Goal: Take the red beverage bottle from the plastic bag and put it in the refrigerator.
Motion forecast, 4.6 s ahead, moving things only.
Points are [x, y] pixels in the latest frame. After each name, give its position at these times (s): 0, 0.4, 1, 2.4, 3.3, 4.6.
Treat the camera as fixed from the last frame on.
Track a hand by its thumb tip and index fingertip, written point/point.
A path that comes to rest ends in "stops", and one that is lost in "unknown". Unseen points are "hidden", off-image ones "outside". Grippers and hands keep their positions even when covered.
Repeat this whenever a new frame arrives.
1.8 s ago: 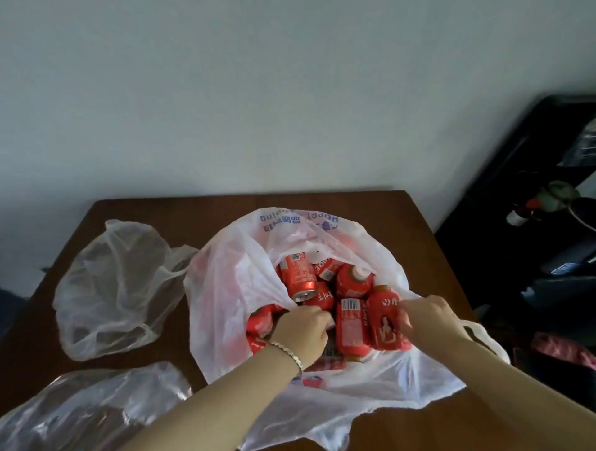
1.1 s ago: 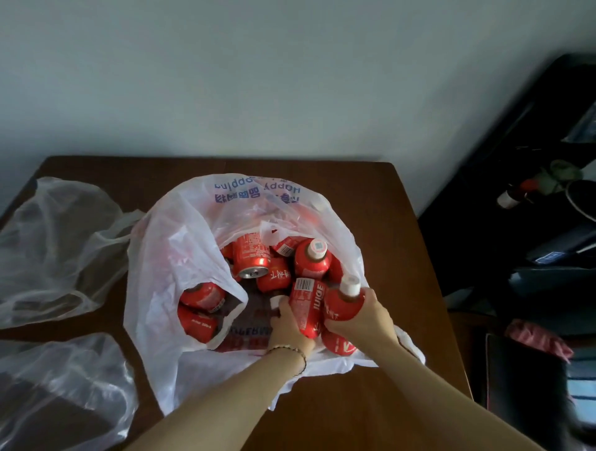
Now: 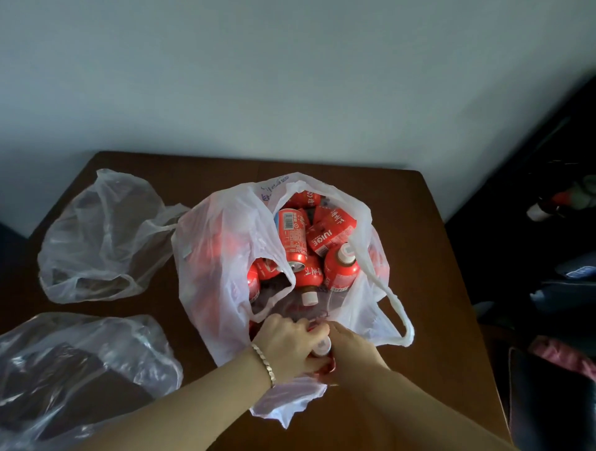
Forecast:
red juice bottle: [261, 333] [269, 362] [273, 378] hidden hidden hidden
red juice bottle: [321, 356] [318, 341] [316, 344] hidden hidden hidden
red juice bottle: [342, 268] [338, 268] [350, 287] hidden hidden hidden
left hand: [330, 359]/[318, 331] [327, 324]/[318, 298] [320, 330]/[302, 308] unknown
right hand: [317, 365]/[310, 325] [336, 259]/[332, 240] [343, 273]/[358, 266] unknown

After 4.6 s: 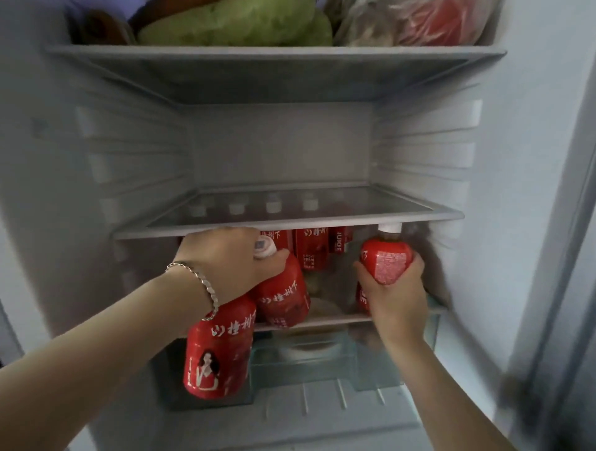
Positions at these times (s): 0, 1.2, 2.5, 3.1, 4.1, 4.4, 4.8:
red juice bottle: [220, 344] [225, 324] [184, 260] [180, 274] hidden hidden hidden
red juice bottle: [279, 286] [297, 293] [235, 260] [228, 264] hidden hidden hidden
red juice bottle: [384, 270] [342, 245] [342, 245] [342, 245] hidden hidden hidden
left hand: [292, 246]/[261, 253] [281, 232]/[230, 244] [209, 290]/[208, 244] [169, 331]/[176, 322] unknown
right hand: [354, 260]/[403, 247] [266, 296]/[306, 248] [222, 261]/[245, 258] [215, 323]/[214, 330] unknown

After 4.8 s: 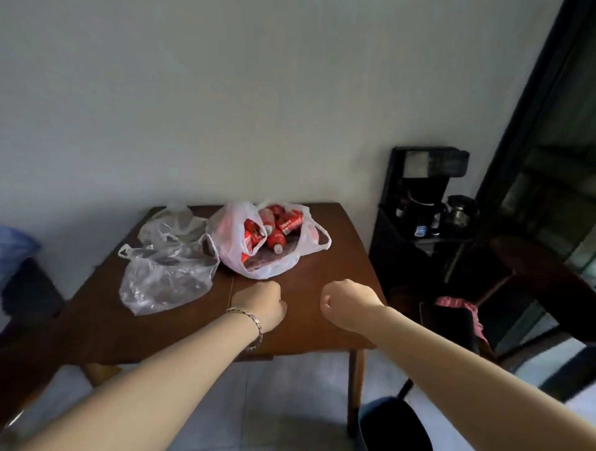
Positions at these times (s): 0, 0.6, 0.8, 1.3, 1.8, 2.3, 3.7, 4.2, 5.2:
red and blue cola can: [267, 220] [267, 220] [267, 220] [267, 220] [273, 232] [272, 232] [273, 189] [378, 242] hidden
red juice bottle: [277, 241] [277, 241] [277, 241] [277, 238] [288, 238] [283, 237] [307, 213] [390, 317] hidden
red juice bottle: [290, 221] [290, 221] [290, 221] [290, 221] [290, 221] [288, 223] [292, 192] [407, 271] hidden
left hand: [283, 296]/[279, 299] [259, 234]/[258, 237] [262, 228]/[267, 229] [264, 231]/[257, 233] [278, 243]/[284, 240] [275, 236]/[271, 225] [277, 191]/[276, 175] [380, 248]/[403, 226] unknown
right hand: [327, 299]/[324, 303] [287, 240]/[286, 241] [276, 241]/[277, 238] [271, 246]/[272, 247] [288, 232]/[291, 233] [280, 222]/[287, 208] [288, 181]/[296, 179] [408, 256]/[426, 262] unknown

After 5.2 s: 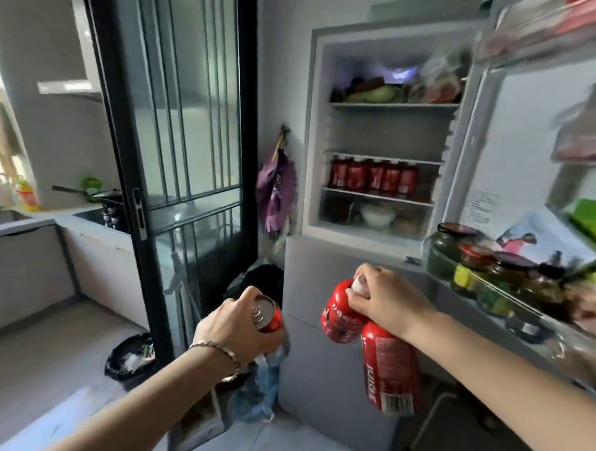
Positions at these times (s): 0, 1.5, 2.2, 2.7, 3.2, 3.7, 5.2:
red and blue cola can: [265, 318] [369, 162] [366, 160] [365, 148] [365, 148] [365, 148] [368, 170]
red juice bottle: [389, 365] [390, 190] [391, 191] [387, 178] [396, 177] [391, 177] [384, 174]
red juice bottle: [344, 312] [387, 177] [387, 177] [376, 173] [372, 173] [367, 172] [401, 175]
left hand: [290, 327]/[269, 298] [381, 174]/[368, 168] [379, 177]/[375, 176] [383, 183]/[383, 165] [381, 181]/[378, 164] [375, 179]/[370, 163] [373, 184]/[378, 172]
right hand: [347, 289]/[356, 283] [391, 165]/[400, 164] [390, 166]/[398, 165] [386, 159]/[400, 154] [395, 171]/[408, 163] [382, 180]/[403, 181] [385, 188]/[419, 173]

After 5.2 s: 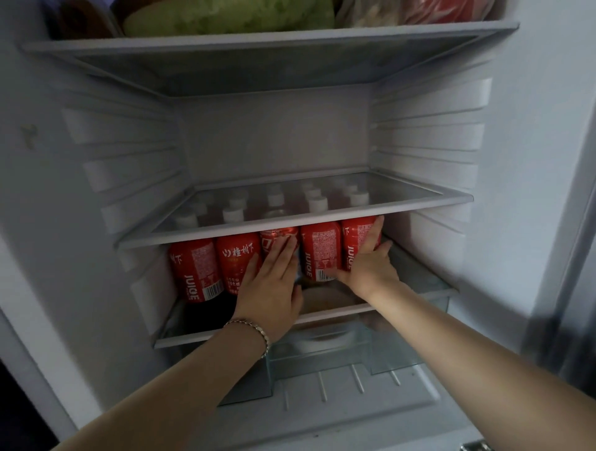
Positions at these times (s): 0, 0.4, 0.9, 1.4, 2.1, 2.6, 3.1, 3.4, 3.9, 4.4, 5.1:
left hand: [302, 279]/[299, 241] [268, 308]/[268, 290] unknown
right hand: [324, 270]/[383, 216] [308, 303]/[305, 301] unknown

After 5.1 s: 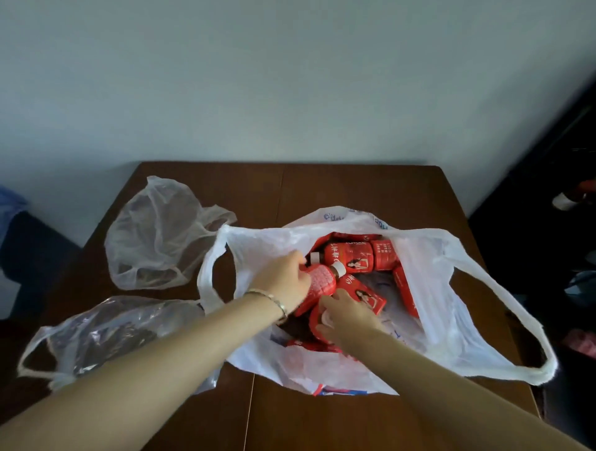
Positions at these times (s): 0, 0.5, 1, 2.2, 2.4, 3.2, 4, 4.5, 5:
red juice bottle: [323, 324] [380, 344] [362, 360] [357, 360] [364, 358] outside hidden hidden hidden
red juice bottle: [359, 294] [359, 294] [364, 295] [346, 326] [345, 324] outside hidden hidden hidden
red juice bottle: [314, 284] [329, 303] [327, 317] [329, 282] [317, 281] outside hidden hidden hidden
left hand: [303, 260]/[308, 261] [336, 322]/[333, 274] [344, 344]/[334, 275] [335, 276]/[325, 272] [325, 276]/[308, 268] outside unknown
right hand: [314, 318]/[320, 304] [380, 316]/[380, 304] [329, 328]/[336, 298] [346, 336]/[350, 324] [355, 316]/[358, 302] outside unknown

